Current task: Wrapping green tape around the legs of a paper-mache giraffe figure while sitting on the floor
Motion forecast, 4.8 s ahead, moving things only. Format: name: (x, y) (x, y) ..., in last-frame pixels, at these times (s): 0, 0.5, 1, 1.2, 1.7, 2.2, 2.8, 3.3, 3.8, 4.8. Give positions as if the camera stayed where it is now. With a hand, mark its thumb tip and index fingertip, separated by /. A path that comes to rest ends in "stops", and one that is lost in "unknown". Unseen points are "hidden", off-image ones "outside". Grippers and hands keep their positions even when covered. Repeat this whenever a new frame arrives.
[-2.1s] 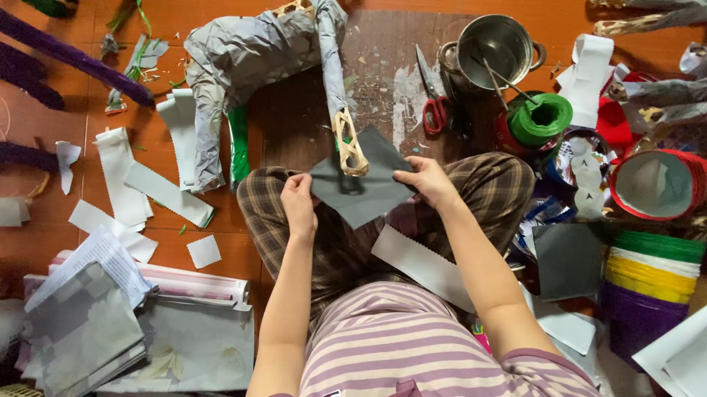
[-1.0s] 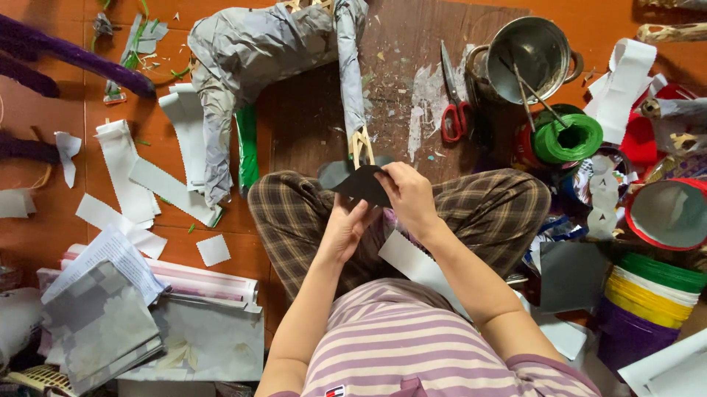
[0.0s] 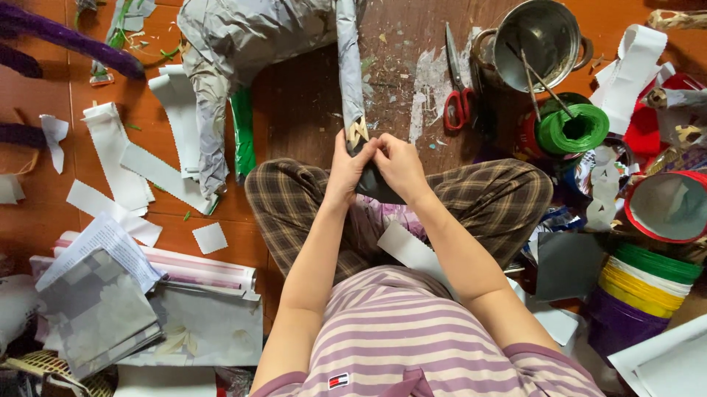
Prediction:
paper-mache giraffe figure: (271, 22) (286, 24) (294, 21) (290, 19) (290, 22) (289, 20) outside (339, 5) (339, 7) outside
dark gray paper square: (373, 180) (391, 178) (397, 174) (394, 165) (387, 164) (374, 175) (375, 165) (389, 170) (388, 173) (376, 163)
green tape strip with white back: (411, 250) (411, 250) (411, 250) (411, 250) (411, 250) (411, 250) (411, 250) (459, 270) (481, 245) (501, 99)
left hand: (380, 139)/(353, 122) (393, 152)/(361, 123) (392, 147)/(372, 129) (391, 146)/(372, 130) (389, 139)/(373, 129) (361, 134)/(376, 132) (392, 149)/(384, 132) (402, 150)/(389, 139) (402, 153)/(390, 138) (387, 149)/(377, 130)
right hand: (374, 151)/(372, 154) (420, 159)/(414, 167) (372, 181)/(352, 175) (396, 168)/(367, 158) (388, 153)/(397, 147) (355, 121)/(379, 85) (412, 170)/(427, 170) (420, 237)/(432, 238) (459, 215)/(457, 215) (490, 48)/(484, 48)

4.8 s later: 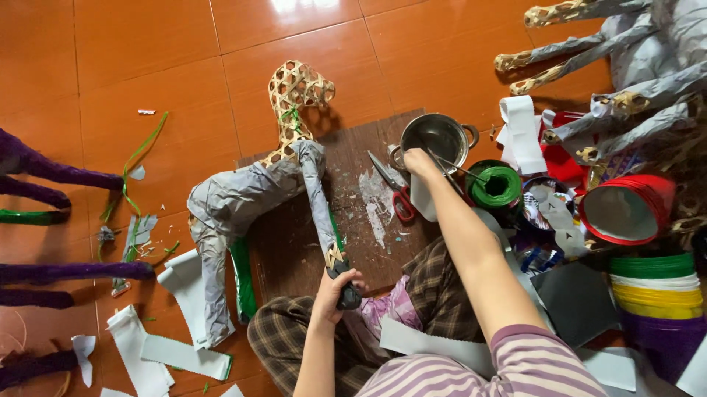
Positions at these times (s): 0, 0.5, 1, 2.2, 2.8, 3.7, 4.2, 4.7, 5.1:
dark gray paper square: (347, 289) (357, 297) hidden (355, 301) stops
green tape strip with white back: (423, 198) (402, 284) (381, 292) (366, 281) (370, 273) (352, 279) (359, 274) (390, 224) (367, 247)
left hand: (355, 270)/(344, 255) (339, 254)/(346, 254) (302, 282)/(324, 277) (338, 291)/(334, 274) (369, 285)/(343, 270) (333, 287)/(294, 276) (313, 280)/(311, 284) (381, 249)/(370, 222) (358, 264)/(328, 251)
right hand: (406, 158)/(403, 159) (364, 280)/(345, 265) (350, 297)/(331, 286) (360, 277)/(372, 294) (371, 277)/(373, 290) (333, 262)/(339, 265) (325, 267)/(329, 265) (356, 256)/(355, 268) (353, 254)/(355, 267)

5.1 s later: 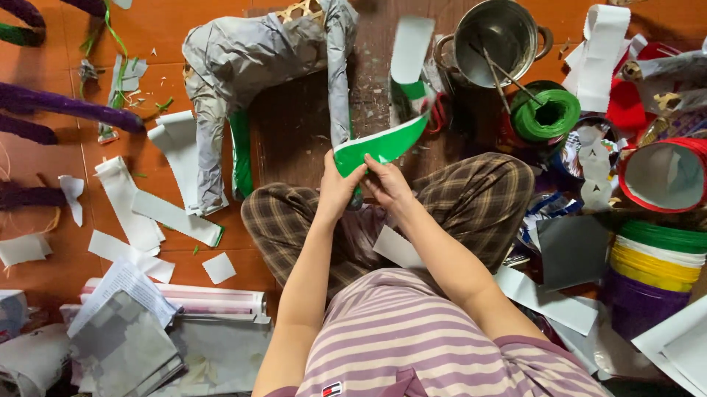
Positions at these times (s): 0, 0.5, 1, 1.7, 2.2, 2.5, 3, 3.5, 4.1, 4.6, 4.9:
paper-mache giraffe figure: (271, 46) (277, 48) (283, 41) (273, 43) (280, 45) (285, 51) (273, 47) (272, 49) (277, 44) (271, 49) (271, 45)
green tape strip with white back: (392, 138) (374, 132) (317, 125) (388, 123) (363, 114) (343, 148) (377, 98) (363, 116) (338, 120) (353, 104) (347, 135)
left hand: (371, 164)/(340, 144) (372, 165)/(341, 141) (288, 88)/(244, 69) (364, 142)/(337, 127) (381, 165)/(345, 119) (372, 148)/(321, 112) (391, 102)/(349, 52) (361, 130)/(333, 108) (316, 70)/(282, 32) (355, 93)/(336, 84) (355, 105)/(333, 82)
right hand: (367, 153)/(367, 167) (346, 136)/(345, 150) (345, 140)/(352, 128) (365, 135)/(371, 152) (344, 114)/(342, 116) (358, 110)/(345, 129) (359, 116)/(368, 124) (367, 115)/(359, 127) (329, 101)/(348, 76) (364, 89)/(366, 104) (360, 87)/(354, 95)

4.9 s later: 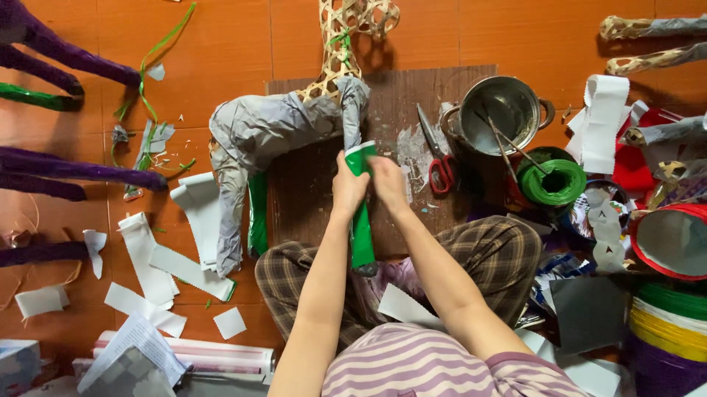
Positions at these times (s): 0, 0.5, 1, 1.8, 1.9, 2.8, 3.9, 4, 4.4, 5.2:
paper-mache giraffe figure: (292, 119) (314, 125) (308, 132) (298, 137) (296, 138) (287, 140) (296, 135) (294, 136) (293, 137) (285, 133)
green tape strip with white back: (360, 198) (374, 203) (369, 219) (362, 222) (361, 218) (355, 222) (359, 208) (358, 207) (358, 213) (355, 225)
thin wooden glue stick: (503, 150) (503, 150) (508, 143) (435, 144) (404, 153) (385, 176) (511, 158) stops
left hand: (368, 172)/(347, 150) (367, 148)/(338, 117) (365, 152)/(365, 133) (350, 152)/(352, 138) (346, 156)/(346, 139) (344, 183)/(328, 143) (358, 149)/(356, 131) (351, 143)/(356, 131) (341, 147)/(348, 139) (368, 171)/(343, 147)
right hand: (373, 156)/(367, 162) (361, 133)/(360, 132) (494, 162)/(510, 153) (458, 194)/(447, 183) (438, 194)/(428, 186) (414, 195)/(410, 188) (444, 168)/(438, 164) (392, 178)/(388, 172) (359, 161)/(362, 162) (335, 146)/(350, 148)

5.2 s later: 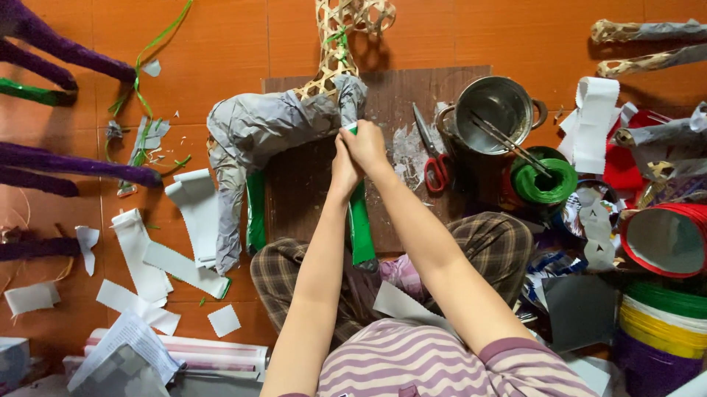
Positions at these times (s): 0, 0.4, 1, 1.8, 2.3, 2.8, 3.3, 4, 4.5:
paper-mache giraffe figure: (289, 117) (295, 119) (298, 127) (340, 116) (373, 136) (369, 134) (359, 122) (327, 158) (327, 158)
dark gray paper square: (367, 265) (367, 265) (367, 265) (452, 218) (493, 220) stops
green tape strip with white back: (359, 210) (364, 199) (365, 203) (421, 150) (458, 159) stops
dark gray paper square: (581, 313) (581, 313) (581, 313) (581, 313) (581, 313) (598, 333) (597, 319) (631, 300) (433, 271)
black paper square: hidden hidden hidden hidden hidden hidden hidden (604, 338) (420, 294)
left hand: (372, 155)/(348, 132) (379, 210)/(347, 182) (340, 230)/(329, 211) (283, 228)/(282, 219) (310, 241)/(339, 232) (322, 234)/(335, 226) (283, 243)/(303, 232) (354, 295)/(358, 294) (395, 297)/(397, 285)
right hand: (339, 131)/(353, 134) (353, 114)/(350, 126) (372, 121)/(343, 139) (472, 214)/(455, 196) (620, 312)/(609, 316) (570, 353)/(591, 343) (585, 349)/(588, 352) (593, 322)/(604, 320) (397, 322)/(405, 314)

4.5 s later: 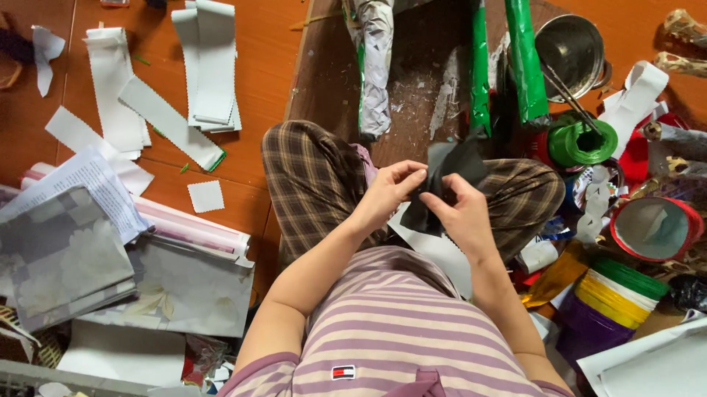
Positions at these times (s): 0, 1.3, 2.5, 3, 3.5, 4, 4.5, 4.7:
paper-mache giraffe figure: (387, 13) (387, 13) (387, 13) (387, 13) outside outside (429, 4) (406, 11)
dark gray paper square: (444, 182) (419, 202) (377, 145) (372, 126) (372, 118) (389, 127) (400, 142) (401, 133)
black paper square: (455, 176) (551, 299) stops
left hand: (425, 176)/(427, 168) (392, 180)/(397, 167) (341, 125)/(360, 130) (346, 131)/(372, 129) (383, 112)/(372, 109) (392, 95)/(380, 85) (397, 108)/(380, 93) (398, 106)/(379, 92)
right hand: (421, 199)/(431, 194) (596, 280)/(620, 277) (430, 137)/(442, 93) (383, 129)/(397, 126) (392, 113)/(401, 115) (395, 113)/(402, 96) (406, 115)/(408, 101) (419, 157)/(428, 141)

